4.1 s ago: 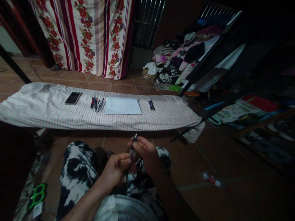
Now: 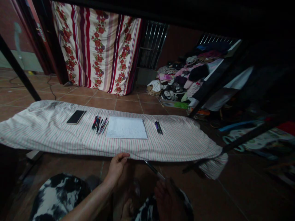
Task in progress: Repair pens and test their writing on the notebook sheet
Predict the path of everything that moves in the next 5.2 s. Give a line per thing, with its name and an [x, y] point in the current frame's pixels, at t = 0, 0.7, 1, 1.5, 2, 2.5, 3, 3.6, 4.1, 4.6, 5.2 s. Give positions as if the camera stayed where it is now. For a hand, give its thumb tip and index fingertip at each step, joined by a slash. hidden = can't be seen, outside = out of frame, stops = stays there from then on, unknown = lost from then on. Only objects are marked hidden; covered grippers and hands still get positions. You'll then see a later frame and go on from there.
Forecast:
black pen with silver band: [159, 175] [135, 134] [128, 124] [119, 121] [120, 122] [119, 122] [121, 123] [115, 125] [125, 123] [142, 122] [161, 124]
left hand: [125, 159]/[129, 156] [116, 137]/[116, 134] [115, 140]/[116, 134] stops

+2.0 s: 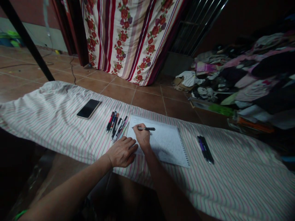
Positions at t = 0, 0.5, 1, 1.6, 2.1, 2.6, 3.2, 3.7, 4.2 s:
black pen with silver band: [144, 128] [143, 128] [146, 129] [137, 132] [152, 132] [180, 136] [214, 147] [211, 150] [207, 149]
right hand: [136, 126]/[136, 128] [135, 126]/[135, 128] [138, 125]/[138, 127] [133, 127]/[132, 126] [146, 129]/[146, 126] [172, 135]/[172, 139] [209, 153]/[210, 155] [215, 157]/[216, 157] [213, 157]/[211, 155]

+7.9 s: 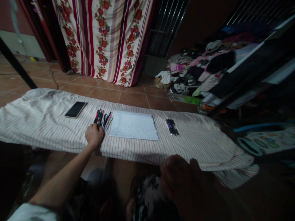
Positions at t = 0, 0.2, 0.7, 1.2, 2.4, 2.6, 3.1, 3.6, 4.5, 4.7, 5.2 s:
clear-barrel pen with black grip: [102, 121] [101, 121] [100, 121] [98, 121] outside outside outside outside outside outside outside
left hand: [100, 127]/[99, 127] [101, 127]/[98, 128] [100, 125]/[98, 127] [98, 122]/[98, 121] outside outside outside outside outside outside unknown
right hand: [184, 182]/[175, 170] [172, 169]/[163, 159] [176, 176]/[166, 166] [175, 184]/[163, 177] outside outside outside outside outside outside outside

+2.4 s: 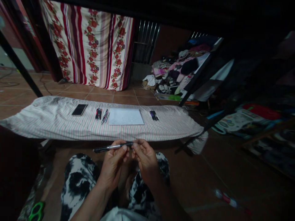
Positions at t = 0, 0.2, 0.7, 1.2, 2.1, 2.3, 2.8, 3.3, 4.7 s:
clear-barrel pen with black grip: [113, 147] [116, 151] [120, 156] [121, 159] [119, 160] [119, 160] [129, 155] [131, 155] [129, 159]
left hand: [128, 146]/[125, 143] [128, 148]/[127, 146] [134, 152]/[131, 148] [134, 153]/[133, 154] [133, 154]/[131, 153] [134, 153]/[131, 155] [138, 173]/[140, 171] [129, 161]/[133, 154] [129, 164]/[130, 164]
right hand: [134, 143]/[134, 144] [136, 146]/[136, 145] [140, 145]/[138, 149] [141, 148]/[140, 151] [138, 150]/[136, 151] [138, 150]/[136, 151] [148, 145]/[145, 145] [136, 152]/[134, 149] [136, 153]/[133, 155]

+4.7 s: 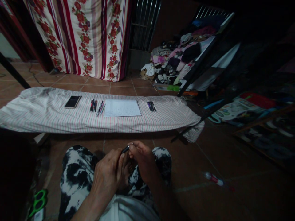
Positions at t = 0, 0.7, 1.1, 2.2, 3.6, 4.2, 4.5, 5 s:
clear-barrel pen with black grip: [123, 151] [123, 150] [124, 151] [124, 152] [114, 159] [126, 151] [122, 131] [123, 128]
left hand: [123, 156]/[125, 156] [123, 155]/[125, 153] [125, 156]/[124, 149] [124, 156]/[124, 155] [115, 164]/[114, 159] [127, 153]/[128, 154] [123, 132]/[122, 141] [123, 130]/[125, 133]
right hand: [130, 145]/[128, 146] [131, 144]/[129, 145] [131, 145]/[132, 148] [131, 147]/[128, 146] [120, 153]/[123, 155] [134, 145]/[136, 146] [130, 124]/[131, 124] [129, 122]/[128, 122]

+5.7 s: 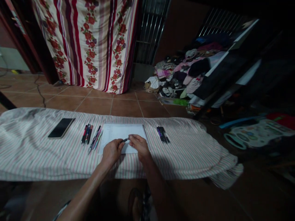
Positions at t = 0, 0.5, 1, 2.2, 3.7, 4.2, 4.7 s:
small silver pen tip: [129, 138] [128, 135] [133, 136] [131, 136] [133, 138] [139, 137] [141, 140]
right hand: [130, 135]/[129, 136] [128, 132]/[128, 133] [133, 135]/[132, 135] [133, 138]/[130, 136] [133, 139]/[132, 137] [140, 139]/[139, 136] [145, 139]/[144, 137]

